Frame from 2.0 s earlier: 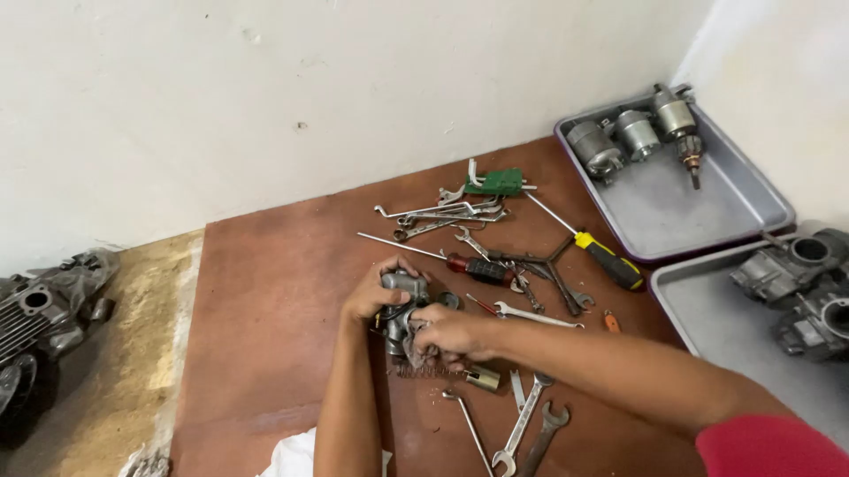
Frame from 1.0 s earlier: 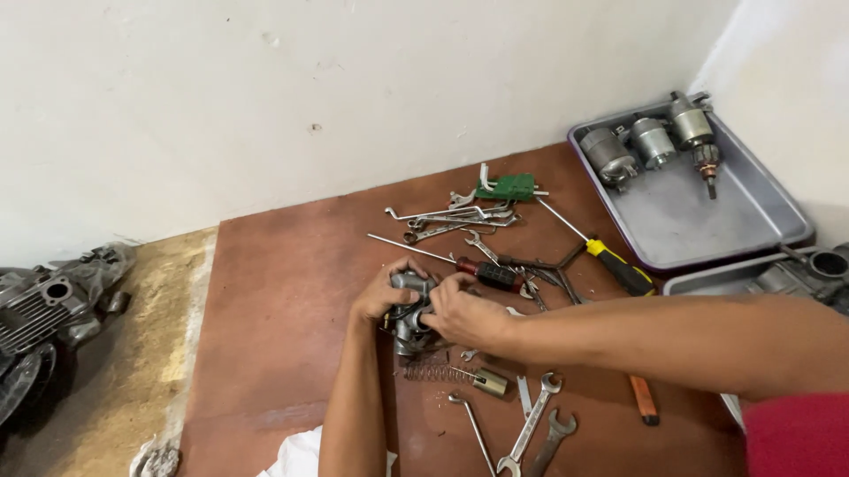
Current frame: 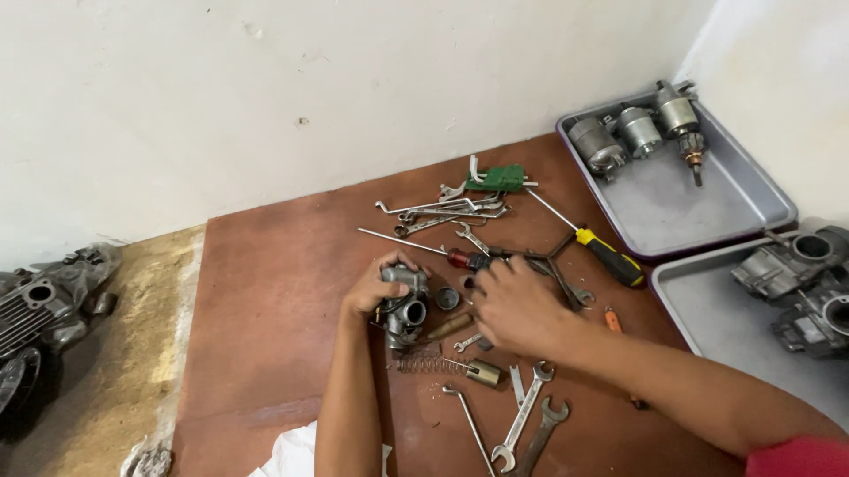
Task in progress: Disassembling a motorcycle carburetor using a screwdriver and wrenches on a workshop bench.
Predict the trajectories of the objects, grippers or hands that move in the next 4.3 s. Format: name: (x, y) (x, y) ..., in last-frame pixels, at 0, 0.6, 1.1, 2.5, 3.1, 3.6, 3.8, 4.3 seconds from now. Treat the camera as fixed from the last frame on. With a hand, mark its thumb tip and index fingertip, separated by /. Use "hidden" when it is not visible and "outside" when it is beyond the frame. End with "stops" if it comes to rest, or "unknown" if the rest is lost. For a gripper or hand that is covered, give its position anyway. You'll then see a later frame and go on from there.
dirty grey-brown rag: (458, 321) (505, 288) stops
right hand: (487, 320)/(487, 296) (446, 368)/(423, 326) (419, 352)/(398, 321) (473, 332)/(451, 320) (451, 320)/(424, 312) (453, 318)/(423, 312) (459, 324)/(444, 316) (446, 334)/(425, 324)

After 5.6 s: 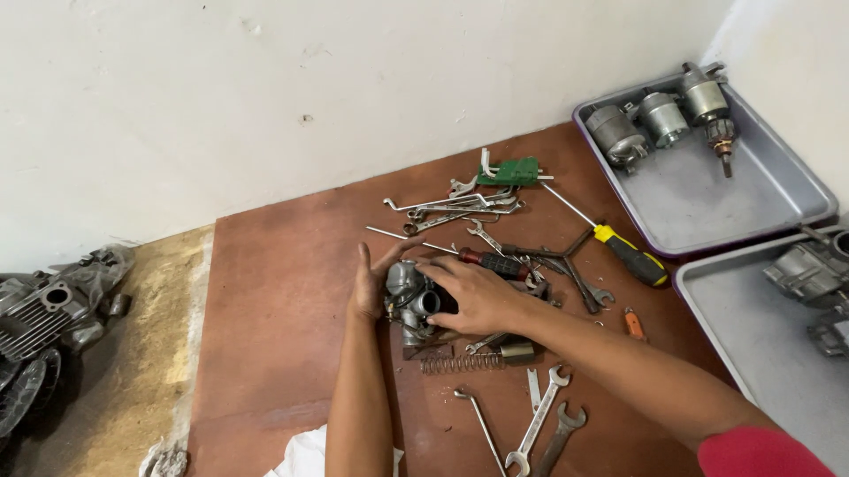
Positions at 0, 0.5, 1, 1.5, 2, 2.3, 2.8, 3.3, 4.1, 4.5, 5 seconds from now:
grey metal carburetor body: (411, 301) (413, 297) (405, 292) (399, 295) (402, 295) (401, 295) (403, 296) (409, 292) (405, 291) (411, 303) (427, 323)
left hand: (365, 242)/(422, 233) (358, 244)/(415, 234) (362, 253)/(400, 234) (338, 249)/(397, 234) (345, 245)/(406, 239) (353, 244)/(408, 240) (351, 246)/(409, 235) (338, 249)/(403, 221) (324, 248)/(385, 218) stops
right hand: (431, 318)/(420, 266) (432, 314)/(417, 272) (418, 308)/(400, 271) (419, 319)/(399, 268) (404, 288)/(404, 254) (405, 286)/(408, 256) (425, 281)/(417, 260) (416, 292)/(419, 253) (412, 312)/(406, 246) (434, 321)/(398, 268) (460, 332)/(409, 291)

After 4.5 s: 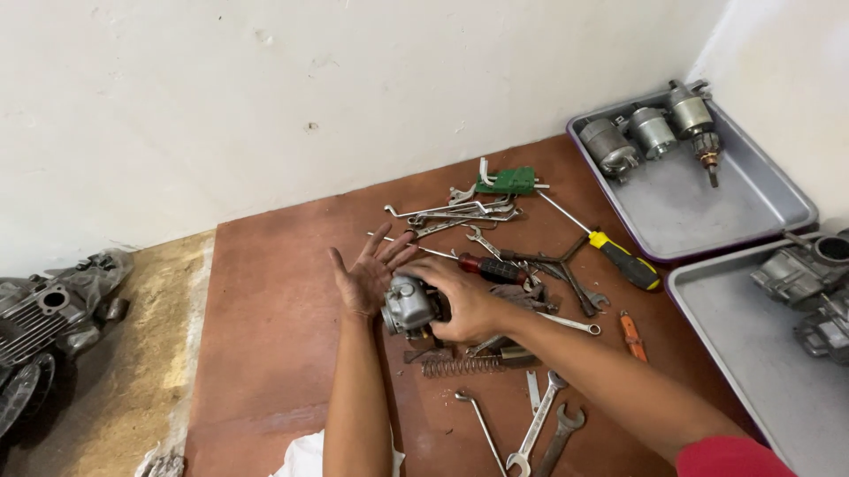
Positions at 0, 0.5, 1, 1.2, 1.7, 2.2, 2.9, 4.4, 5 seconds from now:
grey metal carburetor body: (411, 306) (427, 326) (417, 329) (419, 333) (417, 335) (407, 296) (407, 283) (404, 308) (404, 308)
red and black screwdriver: (490, 268) (490, 268) (490, 268) (490, 268) (490, 268) (490, 268) (490, 268) (469, 265) (476, 255)
left hand: (326, 252)/(388, 224) (326, 250)/(388, 225) (326, 248)/(388, 224) (327, 247)/(387, 223) (323, 249)/(384, 223) (295, 257)/(350, 220) (298, 255)/(356, 222) (304, 255)/(361, 225) (305, 257)/(359, 232)
right hand: (436, 324)/(400, 270) (461, 334)/(411, 293) (446, 357)/(412, 278) (447, 365)/(412, 276) (440, 358)/(408, 298) (423, 325)/(407, 262) (423, 306)/(413, 251) (482, 267)/(487, 255) (481, 271)/(488, 252)

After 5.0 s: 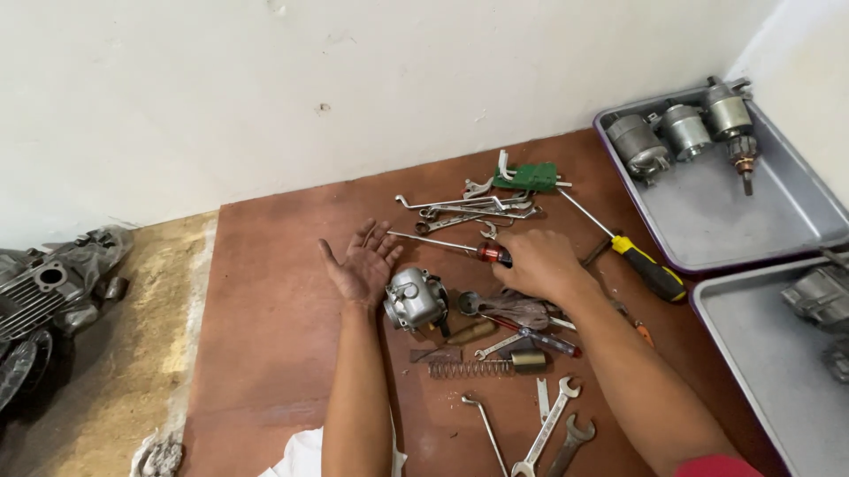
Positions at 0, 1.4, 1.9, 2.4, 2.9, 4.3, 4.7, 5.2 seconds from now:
grey metal carburetor body: (415, 301) (416, 301) (403, 282) (370, 264) (362, 264) (363, 251) stops
red and black screwdriver: (496, 253) (558, 209) (563, 208) (567, 208) (583, 204) (600, 208) (569, 225) (528, 250)
left hand: (317, 244)/(372, 221) (389, 295)/(442, 248) (395, 249)/(419, 249) (336, 237)/(363, 231) (316, 234)/(344, 231) (330, 233)/(346, 229) stops
right hand: (497, 268)/(506, 249) (580, 191)/(572, 162) (578, 192)/(575, 165) (581, 193)/(580, 171) (608, 185)/(602, 166) (628, 202)/(635, 160) (567, 233)/(592, 195) (520, 263)/(542, 220)

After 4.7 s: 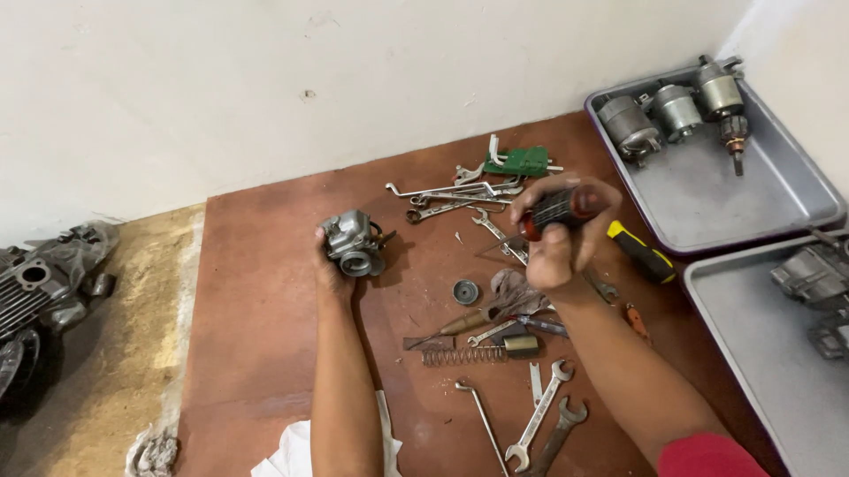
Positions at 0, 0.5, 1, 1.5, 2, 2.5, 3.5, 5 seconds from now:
grey metal carburetor body: (353, 242) (353, 246) (352, 248) (359, 253) stops
red and black screwdriver: (554, 212) (515, 238) (532, 220) (526, 189) (445, 144) (431, 143) (438, 181) (436, 283)
left hand: (313, 226)/(334, 220) (314, 223)/(336, 218) (312, 220)/(336, 215) (327, 224)/(347, 219) (330, 236)/(353, 229) (319, 235)/(352, 229) (311, 228)/(350, 230) (314, 226)/(351, 229)
right hand: (554, 220)/(579, 180) (506, 253)/(529, 207) (525, 229)/(549, 190) (550, 187)/(547, 138) (456, 143)/(438, 78) (436, 143)/(420, 84) (395, 191)/(407, 174) (459, 286)/(447, 271)

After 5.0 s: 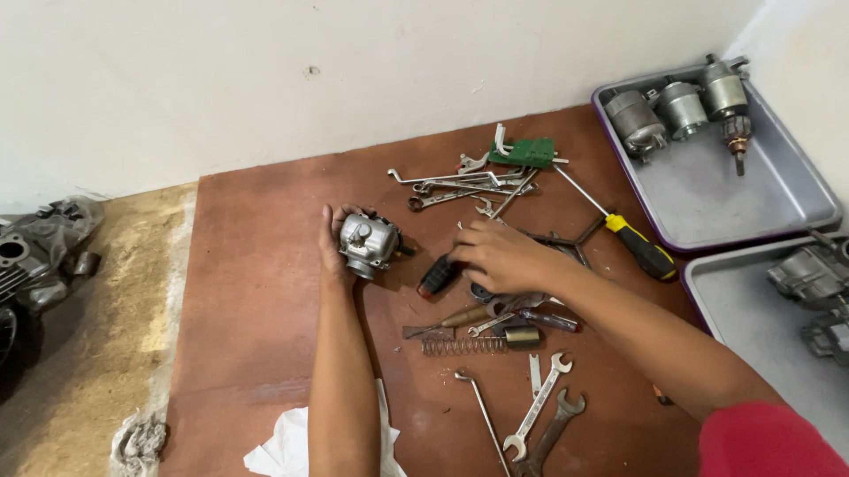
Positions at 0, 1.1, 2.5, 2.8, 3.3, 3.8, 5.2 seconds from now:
grey metal carburetor body: (369, 242) (368, 240) (373, 242) (373, 242) (373, 241) (372, 244) (330, 238)
red and black screwdriver: (444, 270) (447, 262) (447, 262) (447, 262) (447, 262) (444, 272) (484, 267)
round carburetor top cap: (480, 290) (457, 317) (493, 370) (494, 371) (497, 356) (506, 363) (506, 363)
throttle slide with coil spring: (479, 344) (479, 344) (462, 353) (458, 347) (474, 347) stops
left hand: (322, 208)/(358, 213) (323, 206)/(357, 210) (328, 208)/(360, 214) (329, 209)/(360, 216) (325, 206)/(361, 209) (322, 208)/(366, 212) (303, 210)/(304, 219)
right hand: (468, 275)/(456, 259) (464, 333)/(425, 288) (511, 370)/(497, 368) (505, 374)/(500, 368) (499, 366)/(499, 352) (442, 265)/(454, 254) (486, 284)/(461, 261)

